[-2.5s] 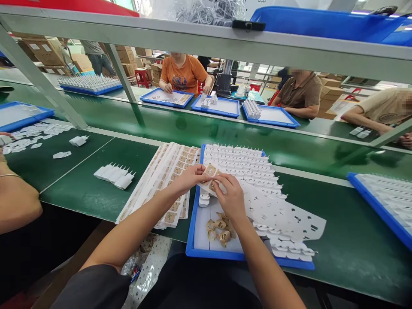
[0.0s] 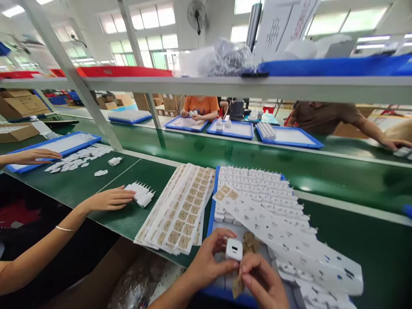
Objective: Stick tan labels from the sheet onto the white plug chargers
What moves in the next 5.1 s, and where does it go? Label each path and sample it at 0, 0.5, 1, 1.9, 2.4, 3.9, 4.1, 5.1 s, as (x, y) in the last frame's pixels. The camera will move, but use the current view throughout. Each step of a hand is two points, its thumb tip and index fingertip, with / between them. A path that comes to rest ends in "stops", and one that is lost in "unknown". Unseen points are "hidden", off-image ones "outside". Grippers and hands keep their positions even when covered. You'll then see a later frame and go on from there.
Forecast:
tan label: (238, 285) (243, 261) (243, 265) (238, 259) (237, 259) (231, 256) (232, 256) (235, 263)
left hand: (239, 269)/(233, 239) (237, 270)/(233, 244) (239, 277)/(236, 238) (239, 273)/(239, 246) (239, 273)/(239, 246) (236, 268)/(229, 249) (236, 267)/(228, 250) (240, 268)/(234, 261)
right hand: (245, 270)/(243, 274) (252, 255)/(251, 255) (251, 256)/(250, 256) (246, 253)/(246, 254) (245, 252)/(244, 254) (238, 252)/(234, 243) (238, 251)/(232, 244) (239, 255)/(238, 254)

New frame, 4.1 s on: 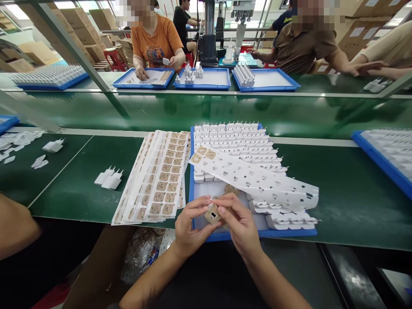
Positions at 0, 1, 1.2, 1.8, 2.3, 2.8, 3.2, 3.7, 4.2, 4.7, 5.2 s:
white label backing sheet: (254, 178) (254, 178) (254, 178) (254, 178) (254, 178) (254, 178) (254, 178) (254, 178) (254, 178) (259, 178) (262, 184)
white plug charger: (212, 213) (214, 214) (214, 215) (213, 218) (215, 217) (141, 187) (121, 184) (118, 173) (101, 172) (80, 169) (80, 169)
row of white plug chargers: (108, 179) (108, 179) (108, 179) (108, 179) (108, 179) (108, 179) (108, 179) (106, 170) (87, 169) (64, 169) (64, 169)
tan label: (212, 215) (215, 220) (216, 223) (213, 221) (214, 222) hidden hidden hidden hidden hidden hidden
left hand: (218, 221)/(208, 211) (221, 222)/(214, 220) (220, 222)/(214, 219) (218, 227)/(209, 217) (220, 222)/(212, 211) (141, 189)/(130, 180) (121, 189)/(110, 188) (119, 179)/(99, 163) unknown
right hand: (219, 209)/(212, 204) (219, 212)/(218, 213) (217, 213)/(217, 212) (221, 216)/(214, 211) (225, 221)/(219, 224) (227, 204)/(223, 192) (222, 206)/(218, 197) unknown

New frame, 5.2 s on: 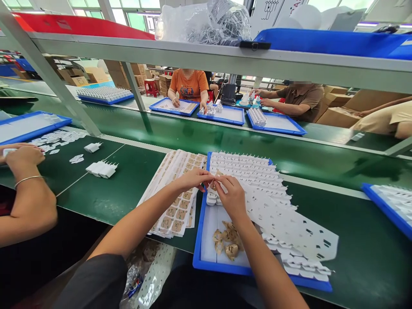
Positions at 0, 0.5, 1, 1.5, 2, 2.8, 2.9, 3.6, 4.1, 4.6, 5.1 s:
white label backing sheet: (274, 216) (265, 197) stops
white plug charger: (211, 199) (211, 199) (211, 202) (221, 231) (226, 234) stops
tan label: (213, 185) (225, 194) (230, 225) (224, 249) (237, 247) (232, 238) (232, 238) (229, 237) (229, 237) (223, 240) (227, 242)
left hand: (219, 178)/(212, 184) (211, 169)/(207, 178) (210, 207)/(210, 202) (223, 243)/(220, 221) (225, 247)/(228, 223) (226, 250)/(231, 226) (226, 250)/(231, 226) (224, 248)/(230, 226) (223, 245)/(226, 227) (221, 247)/(219, 232) (224, 245)/(228, 240)
right hand: (217, 182)/(213, 179) (233, 196)/(230, 197) (239, 230)/(236, 232) (230, 244)/(229, 247) (242, 240)/(242, 241) (240, 232)/(239, 234) (240, 233)/(239, 234) (235, 231)/(235, 232) (224, 235)/(228, 221) (230, 232)/(222, 222) (227, 237)/(227, 233)

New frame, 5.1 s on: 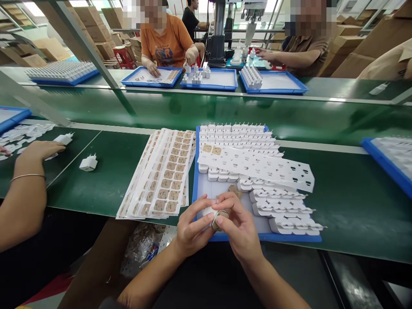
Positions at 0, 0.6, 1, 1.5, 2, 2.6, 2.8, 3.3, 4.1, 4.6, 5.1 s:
white label backing sheet: (255, 166) (255, 166) (255, 166) (255, 166) (255, 166) (255, 166) (255, 166) (260, 168) (261, 169) (258, 169) (235, 182)
white plug charger: (212, 216) (213, 217) (214, 217) (215, 217) (193, 194) (111, 166) stops
white plug charger: (203, 168) (203, 168) (203, 168) (203, 168) (203, 168) (203, 168) (203, 168) (203, 168) (203, 168) (203, 168) (213, 168)
tan label: (216, 221) (216, 222) (217, 220) (218, 220) (224, 208) hidden hidden hidden hidden hidden hidden
tan label: hidden hidden hidden hidden hidden hidden hidden hidden (206, 148) (208, 148) (251, 198)
left hand: (215, 222)/(216, 219) (215, 220)/(216, 217) (216, 220)/(214, 214) (217, 224)/(212, 213) (194, 202)/(188, 186) (116, 168)/(105, 165) (138, 158)/(136, 157) (209, 146)/(205, 150) (206, 139)/(203, 151) (204, 141)/(201, 149) (216, 180)/(216, 171)
right hand: (216, 216)/(215, 212) (216, 214)/(214, 212) (219, 213)/(212, 208) (223, 211)/(217, 204) (232, 211)/(227, 209) (226, 198)/(221, 190) (226, 177)/(219, 170) (212, 147)/(207, 143) (209, 146)/(204, 144) (215, 148)/(209, 150) (256, 206)/(253, 205)

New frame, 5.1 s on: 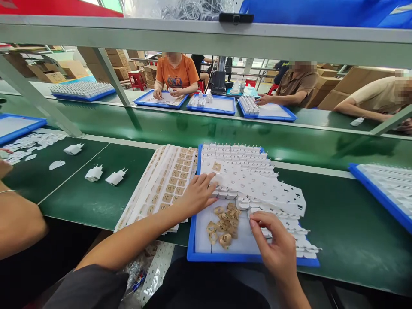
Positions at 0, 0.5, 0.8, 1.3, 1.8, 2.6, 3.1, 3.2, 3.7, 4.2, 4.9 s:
white plug charger: (212, 185) (202, 202) (200, 210) (216, 220) (215, 226) stops
tan label: (248, 215) (226, 225) (232, 217) (228, 230) (223, 230) (219, 229) stops
left hand: (215, 197)/(216, 187) (208, 205)/(204, 201) (195, 202)/(193, 201) (206, 213)/(212, 212) (217, 234)/(217, 216) (217, 233)/(219, 216) (216, 231)/(219, 216) (215, 231)/(219, 216) (213, 228)/(218, 216) (213, 227)/(213, 217) (213, 228)/(213, 223)
right hand: (253, 223)/(250, 221) (232, 228)/(231, 230) (237, 215)/(236, 217) (233, 224)/(232, 226) (231, 225)/(231, 226) (226, 225)/(226, 226) (224, 223)/(226, 226) (223, 223)/(225, 226) (221, 219)/(223, 223) (218, 223)/(214, 217) (218, 226)/(214, 219)

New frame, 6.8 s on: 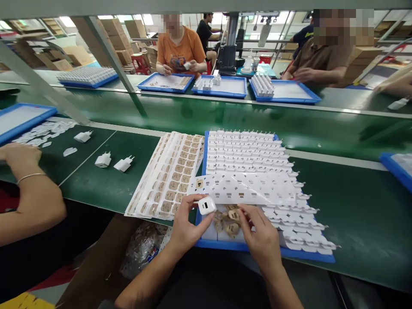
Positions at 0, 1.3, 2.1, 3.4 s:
white label backing sheet: (240, 187) (230, 189) (240, 197) hidden
white plug charger: (206, 206) (121, 165) stops
tan label: (200, 183) (199, 181) (204, 197) (268, 229)
left hand: (209, 212)/(203, 198) (199, 184)/(201, 174) (205, 188)/(203, 195) (136, 257)/(133, 258)
right hand: (243, 215)/(239, 211) (223, 174)/(219, 175) (209, 189)/(204, 191) (279, 228)/(280, 229)

